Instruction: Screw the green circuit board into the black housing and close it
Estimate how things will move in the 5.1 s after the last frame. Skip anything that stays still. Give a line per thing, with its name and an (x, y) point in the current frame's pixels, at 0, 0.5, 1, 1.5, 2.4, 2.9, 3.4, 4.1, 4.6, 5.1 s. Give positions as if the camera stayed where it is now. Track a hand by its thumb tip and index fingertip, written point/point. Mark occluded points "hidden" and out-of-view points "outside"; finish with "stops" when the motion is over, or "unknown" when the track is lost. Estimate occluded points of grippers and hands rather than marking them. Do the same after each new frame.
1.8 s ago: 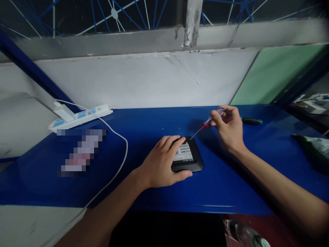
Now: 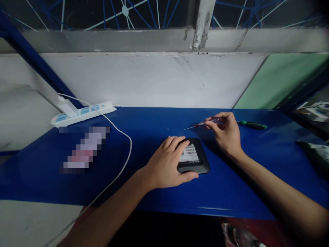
black housing with white label: (191, 156) (186, 148) (187, 148) (186, 148) (194, 163) (196, 163) (196, 163) (193, 151) stops
screwdriver with clear and red handle: (205, 123) (212, 125) (208, 134) (208, 134) (198, 126) (185, 120) (190, 117) (202, 134) (201, 135) (200, 137)
tiny silver screw: (184, 130) (195, 140) (198, 153) hidden hidden hidden hidden hidden hidden hidden
tiny silver screw: (168, 129) (168, 129) (168, 129) (168, 129) (168, 129) (168, 129) (171, 123) (184, 146) (182, 149) (182, 151)
left hand: (198, 177)/(192, 143) (191, 167)/(181, 137) (191, 166)/(181, 137) (191, 166)/(181, 136) (199, 188)/(193, 146) (201, 189)/(195, 147) (202, 187)/(194, 145) (197, 169)/(183, 135) stops
right hand: (206, 121)/(217, 118) (220, 114)/(223, 111) (214, 117)/(213, 115) (212, 118)/(211, 116) (203, 123)/(211, 122) (190, 117)/(198, 116) (197, 112)/(204, 112) (214, 123)/(215, 121) (211, 125)/(212, 122) (209, 126)/(211, 124)

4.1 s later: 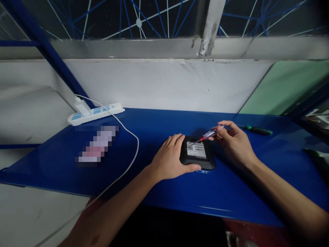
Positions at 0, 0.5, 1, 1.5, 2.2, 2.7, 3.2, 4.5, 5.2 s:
screwdriver with clear and red handle: (206, 137) (204, 138) (203, 139) (205, 139) (224, 129) (221, 129) stops
left hand: (200, 170)/(187, 137) (200, 170)/(187, 137) (201, 169)/(187, 137) (188, 148)/(186, 136) (191, 151)/(188, 140) (199, 175)/(191, 141) (199, 175)/(191, 141) (199, 176)/(189, 139) (196, 174)/(189, 139)
right hand: (217, 127)/(218, 125) (215, 129)/(216, 126) (213, 130)/(214, 127) (213, 129)/(215, 126) (233, 118)/(238, 113) (233, 118)/(232, 112) (236, 117)/(233, 111) (229, 121)/(231, 109) (225, 121)/(229, 109)

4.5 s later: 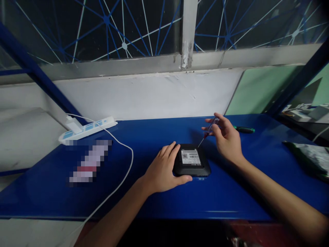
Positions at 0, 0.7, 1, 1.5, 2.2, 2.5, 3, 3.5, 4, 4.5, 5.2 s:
screwdriver with clear and red handle: (207, 133) (208, 134) (207, 133) (207, 133) (207, 135) (213, 132) (207, 142) stops
left hand: (192, 181)/(180, 146) (189, 179)/(181, 146) (190, 179)/(182, 146) (191, 181)/(182, 145) (193, 184)/(182, 145) (189, 177)/(180, 144) (187, 173)/(179, 143) stops
right hand: (212, 125)/(213, 114) (209, 125)/(212, 114) (214, 123)/(211, 114) (211, 125)/(212, 113) (209, 127)/(210, 116) (214, 125)/(223, 109) (203, 134)/(208, 121) (209, 130)/(207, 124) (209, 129)/(205, 124) (210, 128)/(205, 125) (206, 132)/(204, 125)

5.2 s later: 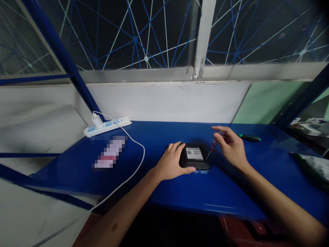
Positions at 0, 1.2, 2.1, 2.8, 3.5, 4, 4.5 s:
screwdriver with clear and red handle: (213, 145) (214, 145) (214, 140) (197, 144) (198, 145) stops
right hand: (214, 134)/(211, 128) (213, 134)/(213, 126) (218, 132)/(220, 120) (205, 138)/(203, 126) (206, 138)/(205, 127) (209, 138)/(206, 126) (208, 138)/(205, 132)

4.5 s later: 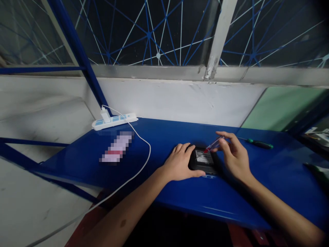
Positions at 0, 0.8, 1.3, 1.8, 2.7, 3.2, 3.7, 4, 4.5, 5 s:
screwdriver with clear and red handle: (210, 148) (208, 147) (208, 147) (209, 148) (226, 139) stops
right hand: (220, 140)/(216, 134) (219, 141)/(217, 129) (218, 141)/(216, 129) (214, 141)/(216, 129) (230, 132)/(236, 123) (232, 130)/(235, 127) (230, 132)/(235, 127) (231, 131)/(234, 125) stops

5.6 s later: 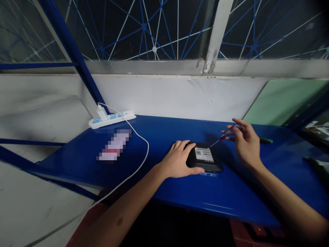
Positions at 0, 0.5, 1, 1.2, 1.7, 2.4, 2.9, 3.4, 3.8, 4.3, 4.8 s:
black housing with white label: (205, 158) (205, 158) (200, 153) (200, 151) (200, 151) (200, 151) (200, 151) (200, 151) (200, 151) (200, 151) (205, 155)
screwdriver with clear and red handle: (224, 135) (225, 135) (225, 140) (222, 141) (222, 140) (222, 141) (222, 140) (222, 140) (222, 140) (222, 141) (216, 142)
left hand: (206, 174)/(197, 144) (206, 175)/(197, 144) (200, 167)/(191, 142) (200, 164)/(190, 141) unknown
right hand: (233, 126)/(233, 119) (232, 127)/(233, 118) (228, 130)/(232, 120) (223, 132)/(226, 122) (231, 129)/(227, 123) (228, 129)/(227, 125) (231, 129)/(227, 123) (232, 129)/(227, 122) (227, 130)/(226, 123) (227, 130)/(226, 121) (221, 133)/(226, 124)

